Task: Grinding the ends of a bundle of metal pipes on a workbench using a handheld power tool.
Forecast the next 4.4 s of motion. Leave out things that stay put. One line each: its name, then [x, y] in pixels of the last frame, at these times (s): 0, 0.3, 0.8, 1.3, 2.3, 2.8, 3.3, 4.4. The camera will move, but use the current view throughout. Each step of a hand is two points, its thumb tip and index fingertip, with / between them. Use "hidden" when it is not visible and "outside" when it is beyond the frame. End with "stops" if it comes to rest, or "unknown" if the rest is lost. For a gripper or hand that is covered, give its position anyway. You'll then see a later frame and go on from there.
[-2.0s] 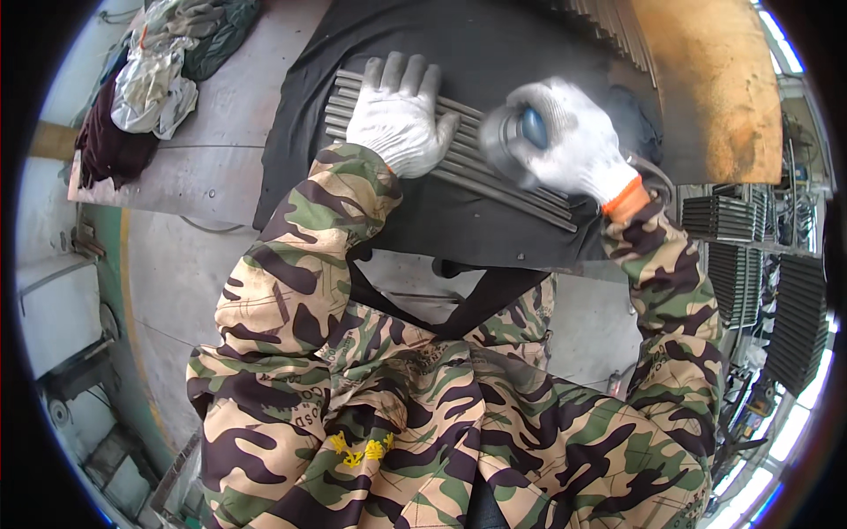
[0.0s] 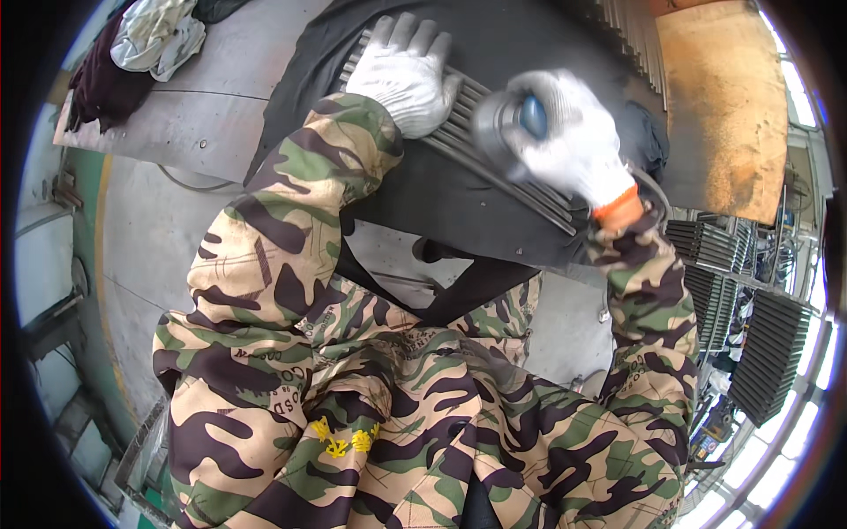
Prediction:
bundle of metal pipes: [458, 124] [459, 137] [452, 122] [459, 131] [462, 130] [464, 119] [463, 91] [447, 86]
blue pneumatic disc sander: [516, 127] [531, 119] [553, 140] [547, 139] [629, 167] [650, 212] [656, 209] [679, 216]
left hand: [452, 73]/[443, 32] [444, 97]/[437, 48] [448, 60]/[431, 25] [464, 99]/[465, 56] [462, 195]/[507, 103] [475, 173]/[510, 93] [496, 133]/[503, 57] [548, 127]/[552, 78]
right hand: [514, 114]/[518, 85] [529, 109]/[535, 81] [555, 134]/[558, 112] [552, 133]/[557, 111] [631, 175]/[645, 144] [654, 213]/[663, 196] [662, 211]/[673, 197] [682, 228]/[700, 203]

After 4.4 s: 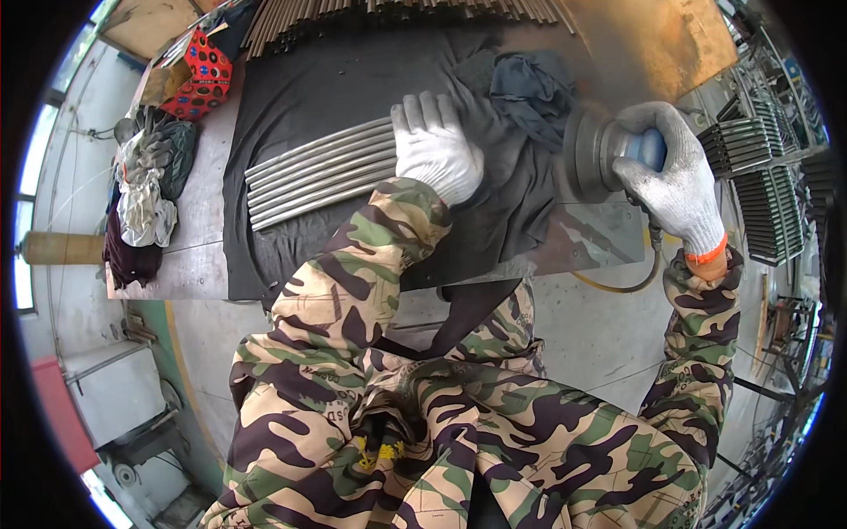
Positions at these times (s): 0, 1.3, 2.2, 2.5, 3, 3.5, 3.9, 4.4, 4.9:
blue pneumatic disc sander: [614, 152] [460, 125] [454, 133] [458, 131] [452, 133] [446, 142] [430, 125] [404, 139] [403, 151]
left hand: [466, 142]/[441, 98] [340, 159]/[306, 123] [346, 170]/[311, 139] [345, 159]/[309, 134] [351, 162]/[314, 134] [350, 162]/[313, 134] [336, 149]/[302, 123] [337, 157]/[302, 132] [329, 158]/[295, 129]
right hand: [625, 163]/[632, 120] [454, 114]/[459, 81] [444, 113]/[450, 87] [451, 118]/[452, 85] [451, 127]/[447, 95] [441, 130]/[439, 96] [426, 125]/[424, 90] [400, 134]/[396, 100] [392, 141]/[387, 108]

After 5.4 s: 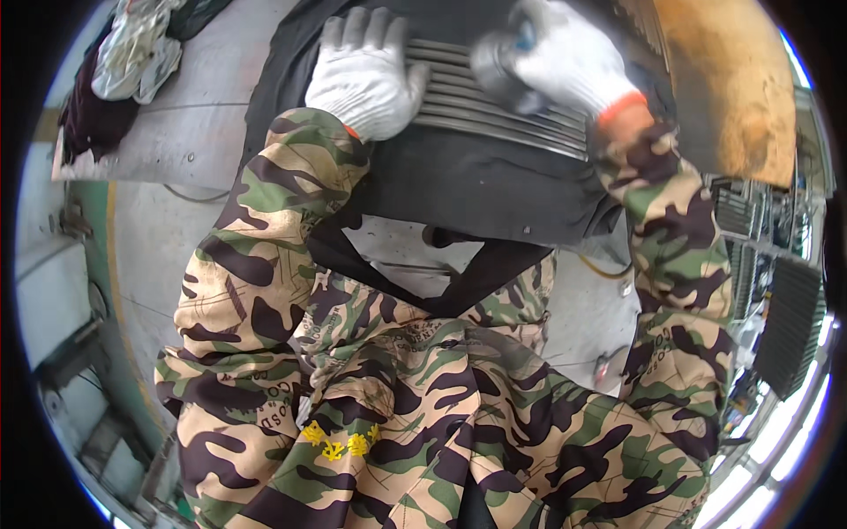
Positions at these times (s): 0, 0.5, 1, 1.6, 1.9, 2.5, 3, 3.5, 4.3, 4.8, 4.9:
bundle of metal pipes: [447, 90] [451, 89] [446, 91] [460, 106] [447, 105] [447, 109] [442, 102] [457, 98] [449, 103] [438, 104] [442, 101]
blue pneumatic disc sander: [510, 61] [534, 97] [553, 109] [563, 110] [554, 86] [547, 104] [522, 98] [501, 84] [503, 78] [545, 131] [552, 117]
left hand: [420, 60]/[402, 18] [410, 61]/[392, 26] [399, 63]/[382, 31] [405, 86]/[387, 39] [404, 92]/[384, 45] [412, 95]/[403, 46] [391, 91]/[383, 39] [420, 66]/[399, 26] [419, 68]/[395, 25] [390, 68]/[376, 31] [383, 63]/[370, 26]
right hand: [514, 48]/[521, 28] [546, 78]/[550, 69] [562, 96]/[568, 82] [567, 92]/[571, 81] [563, 76]/[567, 71] [559, 94]/[560, 66] [525, 89]/[526, 65] [496, 77]/[501, 50] [505, 77]/[509, 47] [550, 118]/[553, 95] [552, 113]/[554, 88]

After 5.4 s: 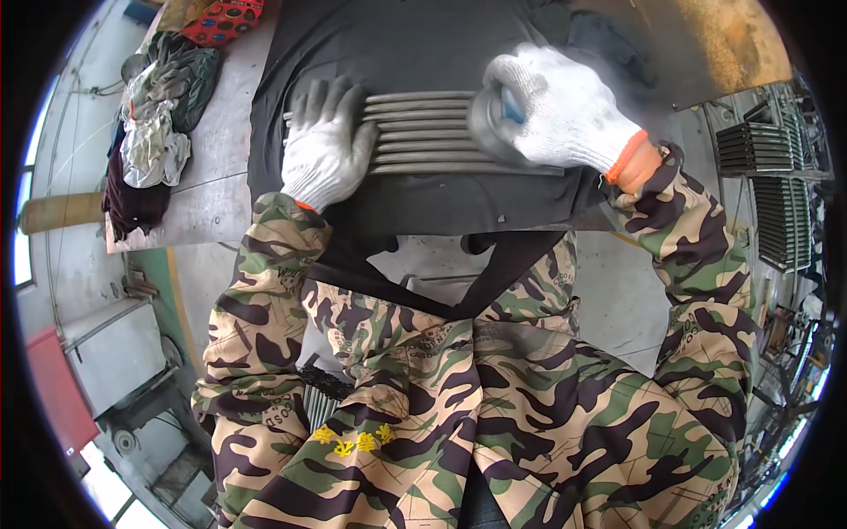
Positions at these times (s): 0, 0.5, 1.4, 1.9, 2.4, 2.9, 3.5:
bundle of metal pipes: [418, 134] [415, 134] [420, 135] [418, 136] [420, 146] [410, 145] [398, 137]
blue pneumatic disc sander: [504, 118] [502, 105] [466, 120] [502, 135] [494, 81] [643, 99] [654, 133]
left hand: [363, 128]/[349, 87] [373, 122]/[351, 83] [395, 120]/[370, 80] [406, 118]/[379, 74] [416, 163]/[366, 91] [468, 186]/[464, 87] [444, 170]/[436, 81]
right hand: [505, 99]/[496, 80] [501, 97]/[497, 74] [470, 101]/[460, 82] [502, 122]/[500, 99] [495, 73]/[490, 48] [646, 100]/[653, 69] [658, 132]/[667, 113]

